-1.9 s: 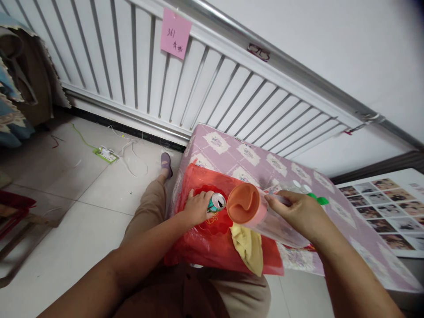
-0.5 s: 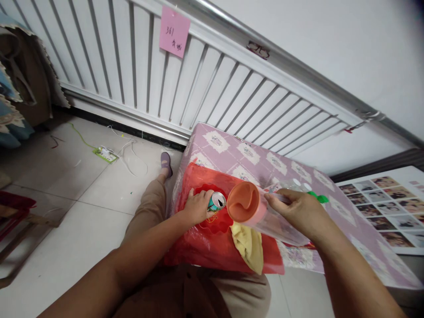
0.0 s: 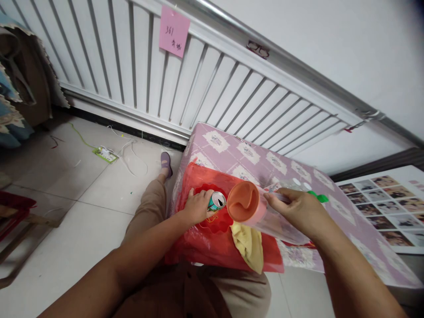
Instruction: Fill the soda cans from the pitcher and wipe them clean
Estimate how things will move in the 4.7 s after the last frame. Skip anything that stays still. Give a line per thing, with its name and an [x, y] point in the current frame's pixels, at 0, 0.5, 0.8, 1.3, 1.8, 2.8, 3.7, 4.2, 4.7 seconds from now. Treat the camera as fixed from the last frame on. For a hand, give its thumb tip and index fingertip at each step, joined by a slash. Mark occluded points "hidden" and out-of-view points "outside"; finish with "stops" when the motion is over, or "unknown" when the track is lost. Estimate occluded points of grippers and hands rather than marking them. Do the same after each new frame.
clear pitcher with orange lid: [266, 213] [267, 213] [268, 214] [268, 213] [267, 212] [266, 211] [263, 210] [260, 193] [258, 182]

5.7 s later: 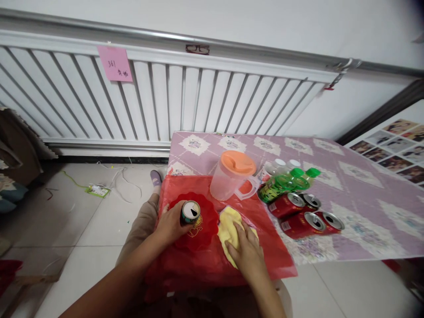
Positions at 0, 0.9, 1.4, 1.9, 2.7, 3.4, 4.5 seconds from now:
yellow cloth: [233, 232] [233, 233] [236, 234] [218, 227] [209, 232] [205, 235] [236, 236]
right hand: [231, 239]/[234, 223] [233, 238]/[235, 224] [241, 239]/[240, 225] [222, 232]/[217, 213] [212, 237]/[204, 219] [207, 239]/[200, 221] [239, 235]/[238, 217]

